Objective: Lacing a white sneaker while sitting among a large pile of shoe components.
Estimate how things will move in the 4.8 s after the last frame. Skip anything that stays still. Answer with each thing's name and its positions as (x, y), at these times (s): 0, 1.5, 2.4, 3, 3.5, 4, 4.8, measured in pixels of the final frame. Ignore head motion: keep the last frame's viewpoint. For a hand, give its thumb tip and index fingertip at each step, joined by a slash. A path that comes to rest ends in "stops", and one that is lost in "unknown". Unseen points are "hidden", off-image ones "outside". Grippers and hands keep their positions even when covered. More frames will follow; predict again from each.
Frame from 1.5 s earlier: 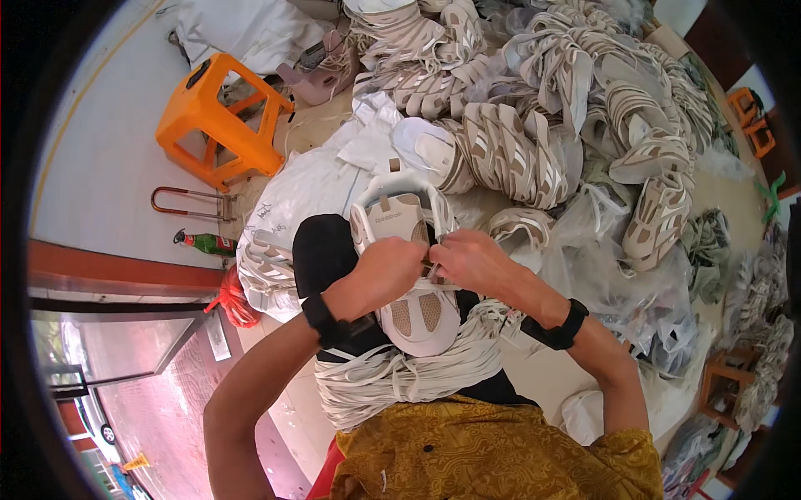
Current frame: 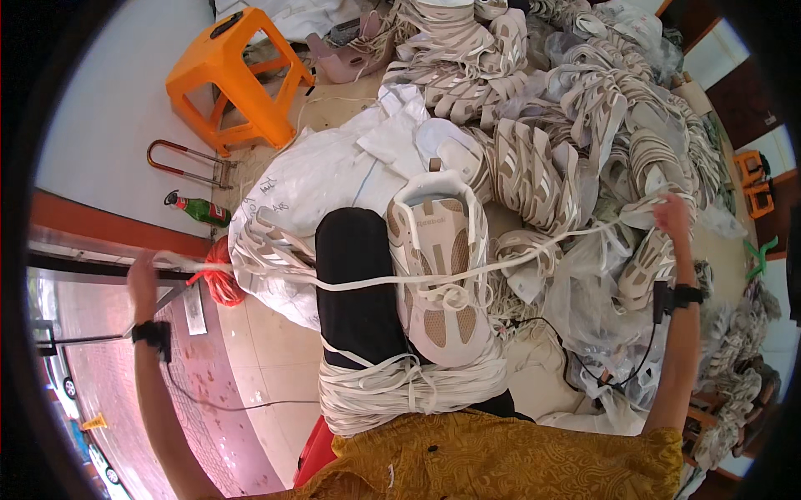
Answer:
flat off-white shoelace: (443, 285) (442, 288) (452, 282) (450, 275) (451, 275) (427, 280) (433, 275)
left hand: (149, 264)/(149, 250) (423, 278)/(427, 267) (408, 287)/(409, 259) (331, 257)/(327, 258) (304, 273)/(299, 275) (264, 284)/(267, 281) (171, 229)/(177, 214)
right hand: (656, 203)/(657, 200) (456, 273)/(451, 261) (547, 275)/(537, 274) (532, 202)/(525, 211) (549, 193)/(546, 206) (529, 207)/(526, 216) (611, 232)/(612, 231)

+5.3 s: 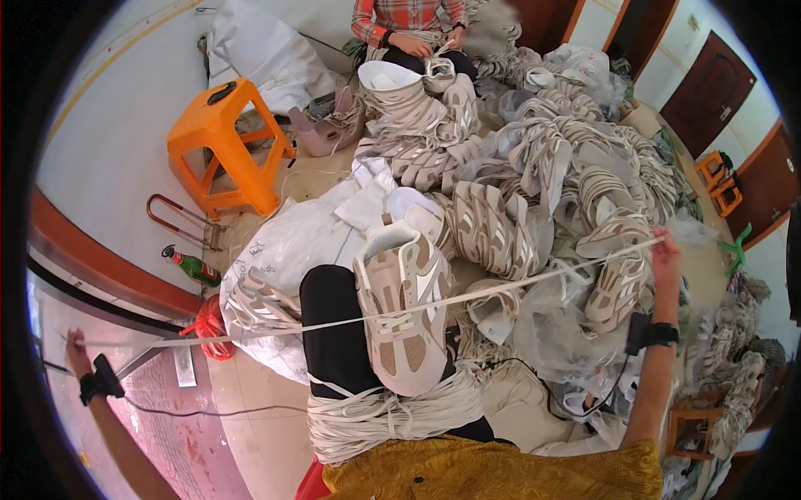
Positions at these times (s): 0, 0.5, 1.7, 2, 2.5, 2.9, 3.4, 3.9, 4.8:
flat off-white shoelace: (397, 316) (345, 317) (389, 318) (397, 318) (397, 319) (398, 319) (408, 322) (400, 327) (386, 310)
left hand: (81, 323)/(79, 312) (64, 342)/(61, 340) (367, 310)/(365, 308) (375, 318)/(375, 311) (374, 310)/(370, 308) (395, 299)/(389, 299) (407, 297)/(408, 296) (409, 301)/(407, 301) (301, 258)/(314, 251)
right hand: (666, 237)/(663, 224) (760, 262)/(758, 254) (395, 316)/(386, 307) (413, 304)/(405, 298) (421, 308)/(419, 307) (419, 308)/(423, 305) (421, 305)/(429, 309) (420, 311)/(423, 304) (442, 281)/(435, 280)

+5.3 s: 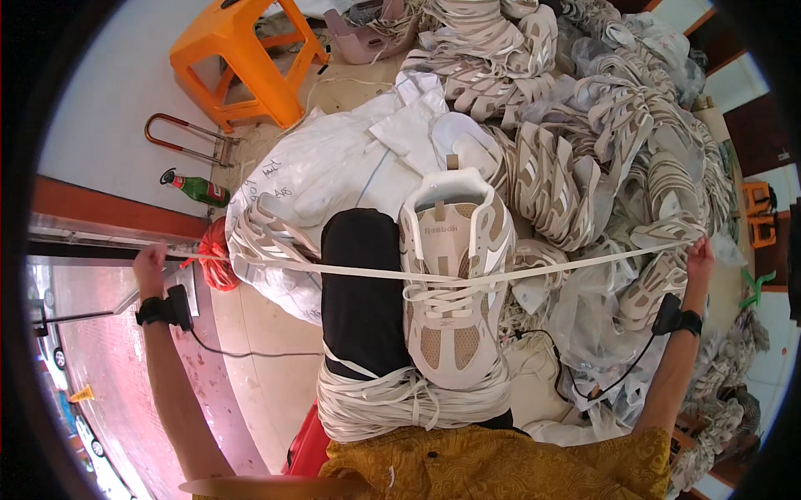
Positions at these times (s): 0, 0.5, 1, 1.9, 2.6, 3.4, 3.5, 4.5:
flat off-white shoelace: (447, 287) (450, 290) (447, 292) (440, 283) (444, 283) (438, 282) (442, 282) (420, 321)
left hand: (157, 246)/(156, 244) (407, 307)/(421, 289) (413, 281)/(411, 277) (383, 268)/(377, 266) (296, 221)/(294, 218) (266, 231)/(268, 232) (270, 231)/(272, 232) (57, 263)/(62, 254)
right hand: (704, 235)/(700, 231) (481, 282)/(474, 272) (461, 275)/(451, 264) (468, 288)/(472, 285) (505, 277)/(501, 263) (570, 235)/(562, 232) (580, 230)/(572, 227) (771, 280)/(771, 275)

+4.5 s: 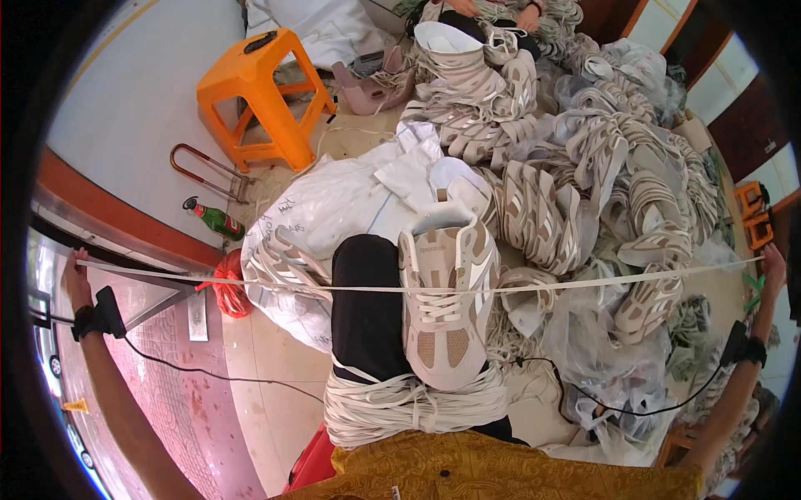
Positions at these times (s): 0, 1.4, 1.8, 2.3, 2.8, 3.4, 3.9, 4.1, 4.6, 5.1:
flat off-white shoelace: (439, 297) (444, 309) (452, 307) (455, 308) (450, 312) (452, 311) (451, 311) (449, 307) (425, 299) (454, 288)
left hand: (70, 244)/(76, 236) (424, 298)/(424, 293) (424, 298)/(421, 290) (452, 296)/(454, 287) (464, 283)/(465, 279) (465, 289)/(458, 289) (466, 291)/(462, 292) (450, 287)/(443, 285) (408, 212)/(426, 220) (183, 223)/(187, 214)
right hand: (761, 282)/(761, 278) (455, 316)/(439, 295) (490, 290)/(483, 285) (483, 297)/(484, 295) (477, 299)/(482, 297) (486, 292)/(482, 272) (483, 290)/(483, 272) (479, 290)/(477, 268) (425, 309)/(423, 294) (658, 212)/(649, 213)

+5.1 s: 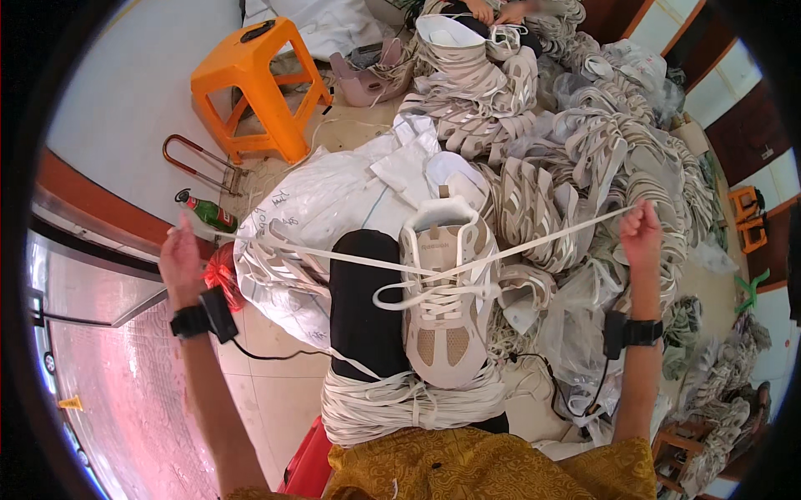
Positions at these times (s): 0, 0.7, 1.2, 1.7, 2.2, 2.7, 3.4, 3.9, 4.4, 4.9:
left hand: (173, 230)/(176, 222) (245, 217)/(249, 206) (410, 287)/(422, 276) (406, 284)/(406, 284) (400, 287)/(400, 288) (401, 291)/(400, 291) (399, 294)/(399, 295) (404, 292)/(404, 292) (411, 292)/(405, 292) (403, 292)/(400, 289)
right hand: (648, 201)/(639, 202) (705, 226)/(698, 221) (516, 276)/(511, 273) (470, 285)/(477, 275) (492, 274)/(494, 264) (504, 255)/(508, 255) (480, 271)/(480, 268) (488, 275)/(492, 270) (491, 271)/(500, 272) (469, 258)/(474, 265)

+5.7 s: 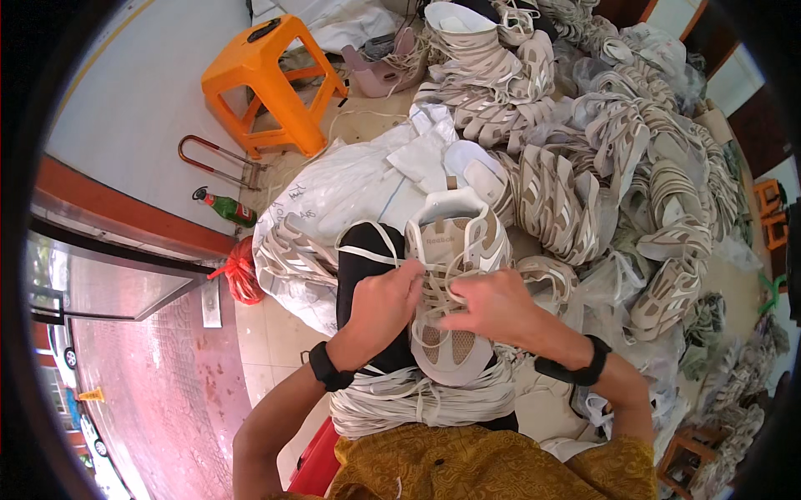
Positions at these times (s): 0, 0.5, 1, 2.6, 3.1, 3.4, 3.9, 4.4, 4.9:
flat off-white shoelace: (442, 285) (451, 283) (446, 283) (404, 394) (445, 279) (444, 294) (450, 298) (449, 289) (448, 291)
left hand: (418, 282)/(417, 271) (417, 279)/(415, 271) (395, 270)/(392, 269) unknown
right hand: (448, 319)/(462, 305) (486, 278)/(498, 279) (505, 277)/(504, 264) (709, 49)/(674, 50) (472, 233)/(461, 212) (722, 163)/(714, 143) (745, 239)/(743, 219) (457, 271)/(460, 263) (469, 267)/(476, 268)

